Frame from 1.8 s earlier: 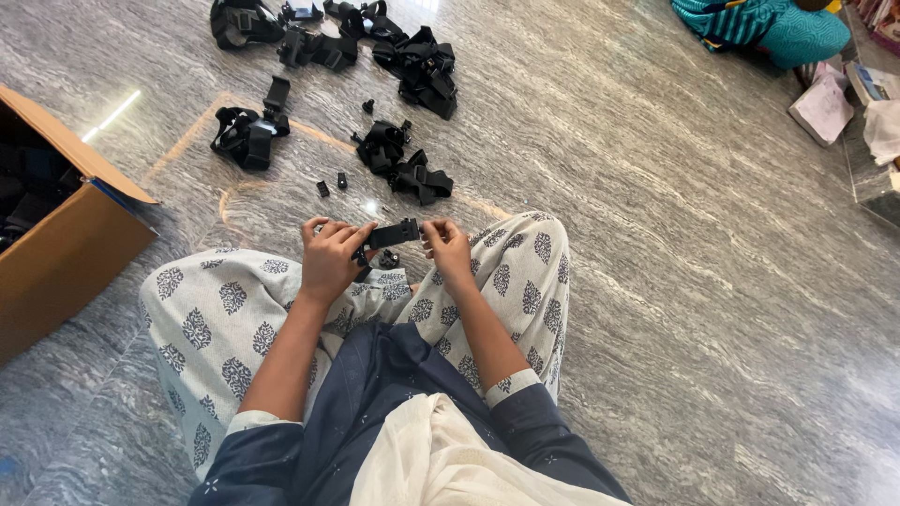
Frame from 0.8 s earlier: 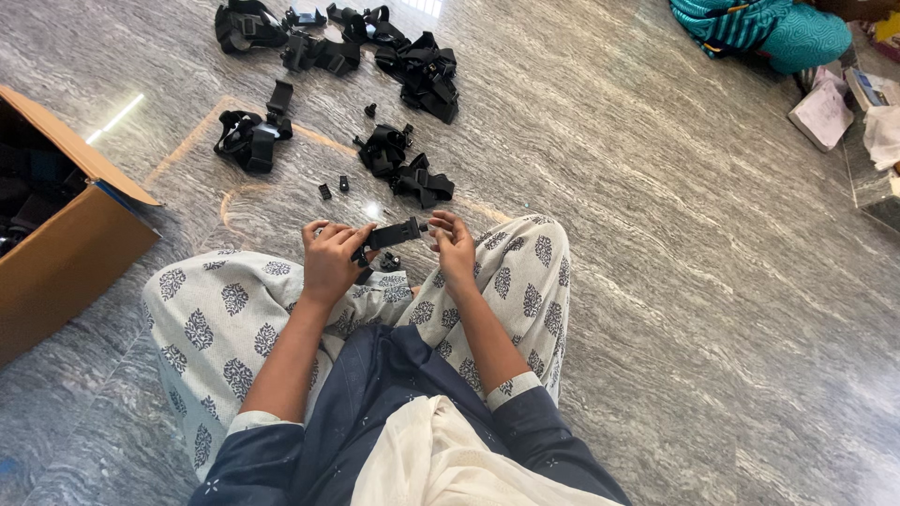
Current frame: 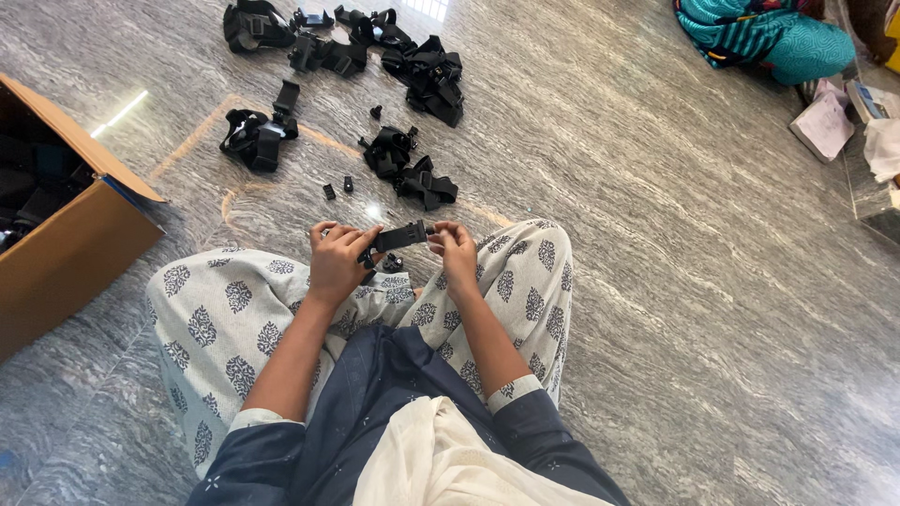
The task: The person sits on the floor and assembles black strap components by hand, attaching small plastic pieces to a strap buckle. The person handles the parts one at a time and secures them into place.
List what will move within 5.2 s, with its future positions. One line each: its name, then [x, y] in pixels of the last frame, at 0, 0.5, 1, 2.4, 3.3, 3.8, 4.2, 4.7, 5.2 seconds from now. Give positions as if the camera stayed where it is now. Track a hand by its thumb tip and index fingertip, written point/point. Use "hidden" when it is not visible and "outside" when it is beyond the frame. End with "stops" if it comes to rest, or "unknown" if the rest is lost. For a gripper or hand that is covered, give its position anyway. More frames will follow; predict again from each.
right hand: [444, 230]/[437, 225] [442, 227]/[433, 226] [441, 230]/[436, 231] [451, 220]/[434, 227] [452, 218]/[437, 223] [436, 231]/[435, 226] [457, 222]/[455, 211] [461, 219]/[459, 209] [450, 220]/[451, 211]

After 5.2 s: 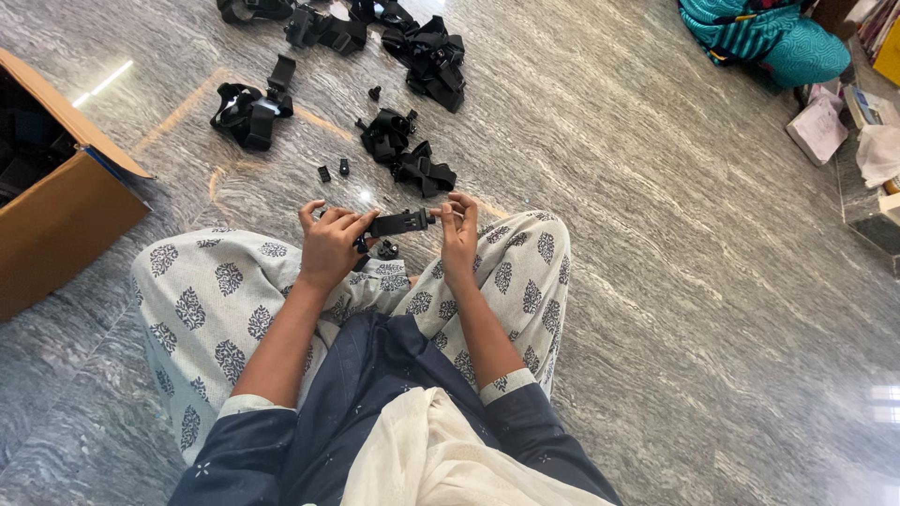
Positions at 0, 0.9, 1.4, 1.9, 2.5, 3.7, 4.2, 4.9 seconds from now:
right hand: [448, 207]/[449, 197] [432, 224]/[432, 215] [435, 227]/[435, 210] [444, 223]/[442, 213] [436, 216]/[434, 220] [441, 227]/[442, 211] [445, 217]/[443, 214] [442, 222]/[449, 206]

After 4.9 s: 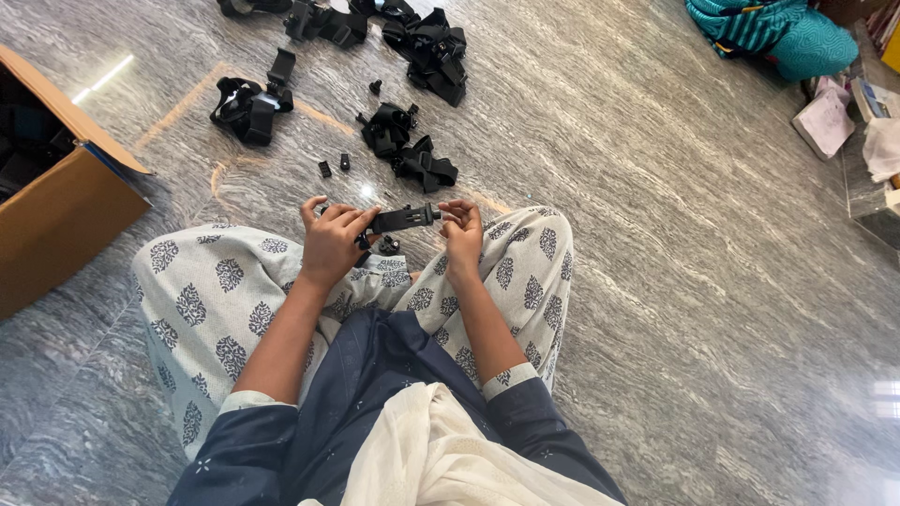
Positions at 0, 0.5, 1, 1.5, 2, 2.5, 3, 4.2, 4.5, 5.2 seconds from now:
right hand: [444, 217]/[451, 201] [448, 212]/[456, 205] [450, 206]/[446, 203] [465, 201]/[457, 195] [461, 203]/[452, 201] [441, 218]/[438, 212] [438, 211]/[431, 207] [435, 209]/[423, 211] [432, 212]/[422, 213] [426, 213]/[423, 219]

